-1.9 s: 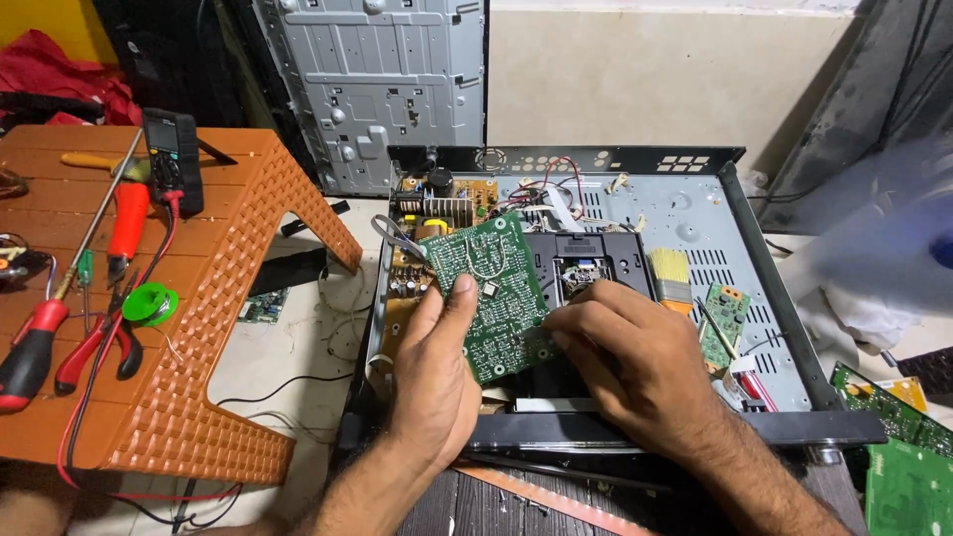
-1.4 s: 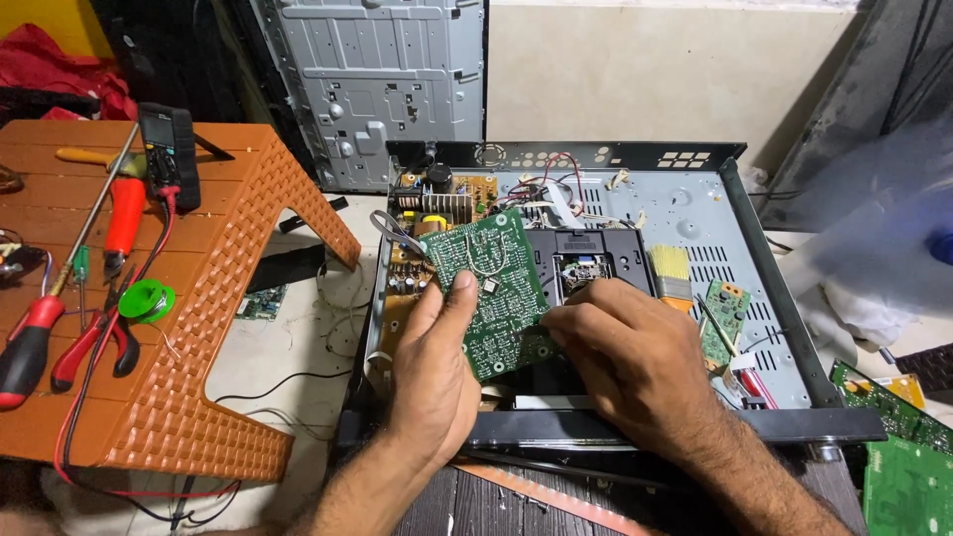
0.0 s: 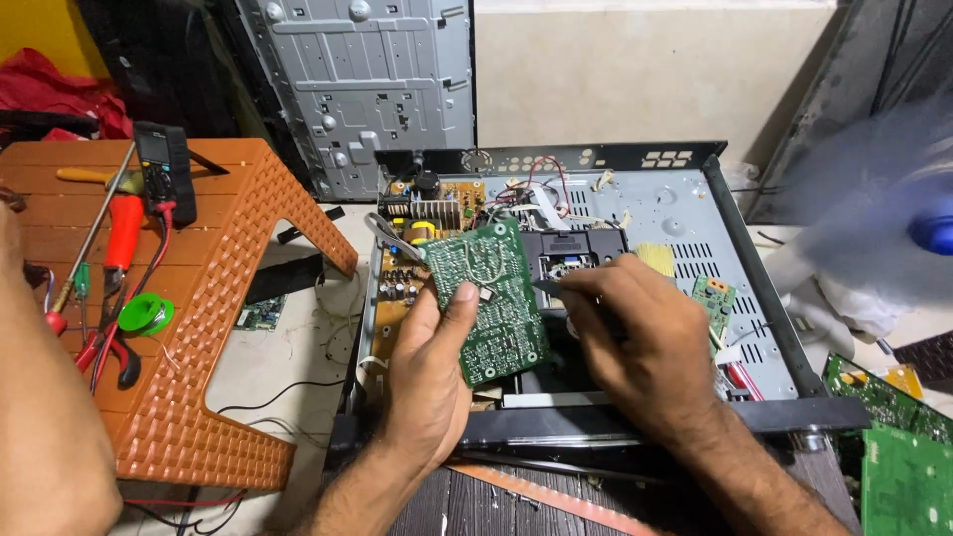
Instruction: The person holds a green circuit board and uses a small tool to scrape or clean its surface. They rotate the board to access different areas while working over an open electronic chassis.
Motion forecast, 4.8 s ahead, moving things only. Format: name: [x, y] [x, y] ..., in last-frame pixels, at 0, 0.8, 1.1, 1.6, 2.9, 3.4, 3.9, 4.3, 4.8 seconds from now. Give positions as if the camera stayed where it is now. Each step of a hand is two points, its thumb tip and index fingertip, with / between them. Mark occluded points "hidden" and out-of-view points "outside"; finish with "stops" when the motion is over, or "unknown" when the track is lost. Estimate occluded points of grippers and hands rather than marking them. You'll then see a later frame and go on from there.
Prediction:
green circuit board: [487, 302] [470, 296] [468, 297] [469, 296] [470, 277] [462, 251] [391, 298] [386, 349] [429, 278]
small metal scraper blade: [545, 286] [521, 330] [522, 331] [520, 333] [535, 299] [675, 209] [659, 290] [764, 385] [644, 400]
left hand: [471, 297]/[432, 285] [480, 304]/[441, 264] [476, 301]/[454, 256] [475, 304]/[439, 272] [474, 279]/[422, 258] [473, 256]/[435, 235] [388, 315]/[346, 282] [387, 346]/[352, 346] [431, 289]/[381, 238]
right hand: [561, 307]/[559, 300] [545, 333]/[539, 330] [546, 333]/[540, 333] [544, 333]/[536, 333] [555, 297]/[557, 305] [686, 210]/[688, 211] [714, 297]/[700, 292] [807, 400]/[793, 388] [667, 402]/[678, 395]

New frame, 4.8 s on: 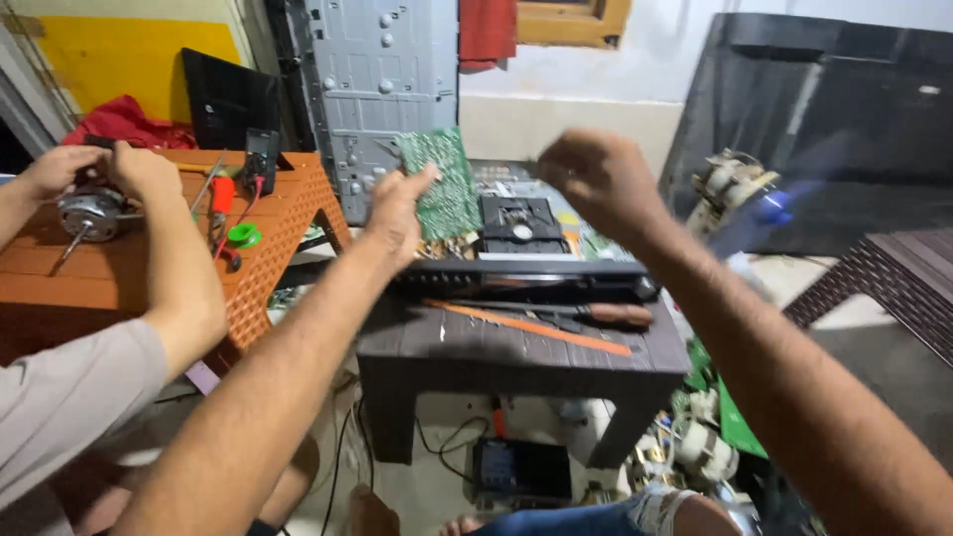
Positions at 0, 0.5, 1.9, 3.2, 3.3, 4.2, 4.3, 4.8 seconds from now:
small metal scraper blade: [530, 171] [488, 163] [477, 218] stops
left hand: [444, 171]/[411, 171] [445, 184]/[438, 210] [440, 201]/[441, 188] [440, 193]/[443, 192] stops
right hand: [537, 167]/[542, 170] [497, 167]/[493, 169] [492, 219]/[488, 216] stops

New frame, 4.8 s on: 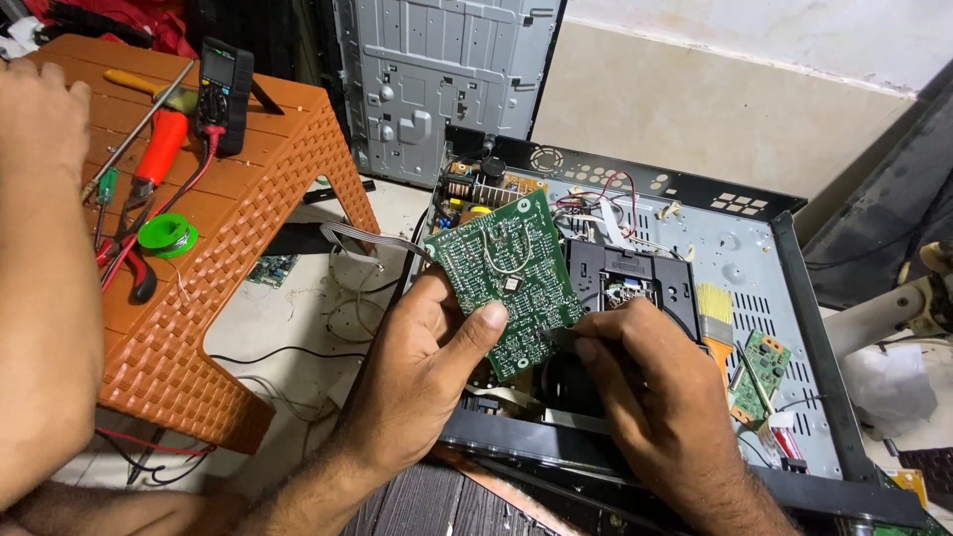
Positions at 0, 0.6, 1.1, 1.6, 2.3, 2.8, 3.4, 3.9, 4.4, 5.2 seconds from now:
green circuit board: [506, 284] [506, 284] [507, 294] [512, 308] [521, 317] [526, 321] [530, 322] stops
small metal scraper blade: [563, 338] [562, 340] [556, 348] [548, 362] [541, 367] [536, 374] stops
left hand: [502, 306]/[510, 275] [499, 305]/[511, 271] [498, 300]/[519, 254] [501, 304]/[464, 301] [498, 312]/[470, 256] [503, 313]/[486, 256] [506, 314]/[497, 256] stops
right hand: [585, 347]/[578, 337] [584, 348]/[575, 341] [578, 356]/[579, 347] [562, 367]/[563, 365] [559, 373]/[560, 368] [551, 378]/[548, 374] stops

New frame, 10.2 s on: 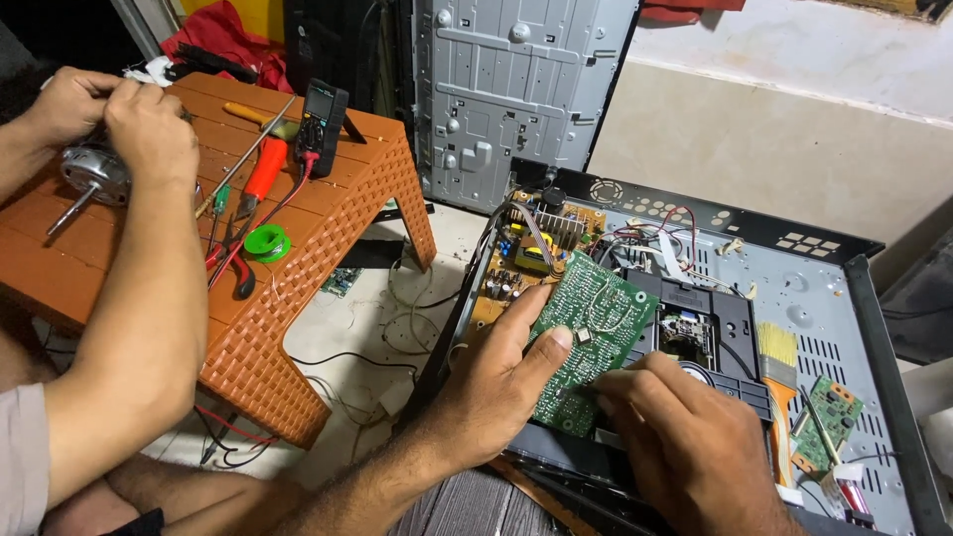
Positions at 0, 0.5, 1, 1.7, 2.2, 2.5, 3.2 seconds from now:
green circuit board: [585, 342] [585, 343] [586, 342] [562, 324] stops
left hand: [566, 330]/[550, 277] [565, 329]/[546, 278] [563, 328]/[546, 278] [539, 313]/[509, 270] stops

